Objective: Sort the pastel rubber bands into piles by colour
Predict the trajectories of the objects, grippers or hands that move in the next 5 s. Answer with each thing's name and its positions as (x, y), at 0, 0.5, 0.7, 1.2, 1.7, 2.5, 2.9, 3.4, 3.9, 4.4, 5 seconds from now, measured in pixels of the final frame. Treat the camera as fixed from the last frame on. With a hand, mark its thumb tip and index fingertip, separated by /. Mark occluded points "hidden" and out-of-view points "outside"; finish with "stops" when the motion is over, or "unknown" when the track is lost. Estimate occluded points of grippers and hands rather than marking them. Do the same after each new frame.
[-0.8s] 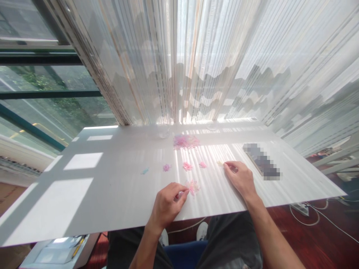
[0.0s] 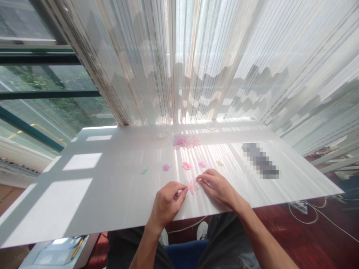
right hand: (201, 181)/(197, 181) (204, 182)/(201, 184) (199, 186)/(196, 189) (194, 188)/(191, 189) (194, 190)/(192, 191) (194, 192)/(192, 192) (193, 192)/(191, 192) (193, 193)/(192, 194) stops

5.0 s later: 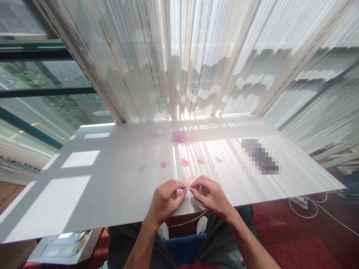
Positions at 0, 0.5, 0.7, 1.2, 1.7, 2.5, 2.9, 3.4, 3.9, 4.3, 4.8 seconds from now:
right hand: (191, 189)/(190, 190) (193, 187)/(193, 190) (192, 188)/(193, 189) (190, 190)/(189, 190) (192, 189)/(191, 190) (192, 188)/(191, 189) (192, 187)/(191, 189) (217, 161)/(216, 163) (221, 157)/(221, 159) (222, 157)/(221, 159) (214, 162)/(212, 154)

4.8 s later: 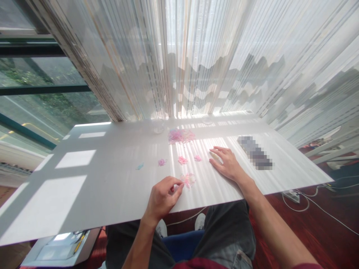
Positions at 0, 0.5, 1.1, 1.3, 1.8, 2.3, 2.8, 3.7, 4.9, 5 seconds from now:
left hand: (181, 185)/(182, 187) (181, 185)/(182, 188) (176, 185)/(181, 179) (173, 188)/(180, 179) (173, 189)/(180, 181) (176, 190)/(178, 187) (175, 187)/(176, 188) (175, 183)/(176, 183) (181, 183)/(182, 184) (180, 182)/(180, 183)
right hand: (211, 159)/(209, 152) (213, 159)/(211, 154) (197, 181)/(195, 182) (193, 186)/(192, 186) (189, 187)/(190, 190) (192, 187)/(191, 189) (192, 186)/(191, 188) stops

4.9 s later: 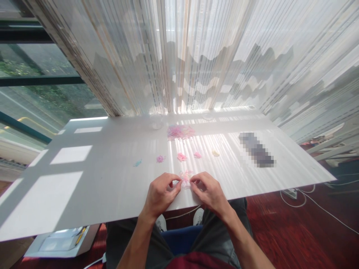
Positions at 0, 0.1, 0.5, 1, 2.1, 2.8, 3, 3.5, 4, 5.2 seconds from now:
left hand: (180, 181)/(180, 182) (178, 180)/(179, 180) (177, 180)/(179, 179) (180, 182)/(182, 182) (180, 182)/(182, 183) (180, 183)/(182, 182) (181, 183)/(182, 182) (181, 184)/(182, 181) (182, 185)/(183, 184) (177, 169)/(178, 168)

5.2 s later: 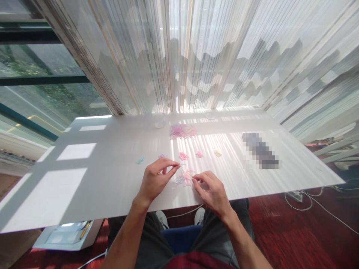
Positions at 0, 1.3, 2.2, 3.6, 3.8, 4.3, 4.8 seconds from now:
left hand: (178, 167)/(180, 166) (179, 162)/(181, 159) (173, 184)/(174, 186) (183, 186)/(184, 185) (182, 186)/(184, 185) (175, 178)/(177, 178) (157, 159)/(159, 159)

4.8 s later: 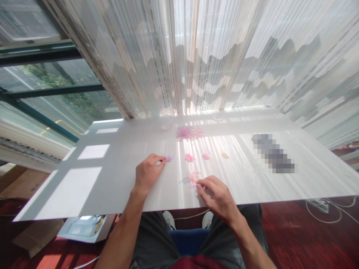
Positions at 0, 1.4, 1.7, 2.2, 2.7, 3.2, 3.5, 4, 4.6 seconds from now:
left hand: (164, 160)/(166, 160) (188, 187)/(189, 188) (186, 186)/(187, 189) (186, 188)/(187, 190) (187, 190)/(189, 193) (187, 190)/(189, 189) (186, 189)/(188, 187) stops

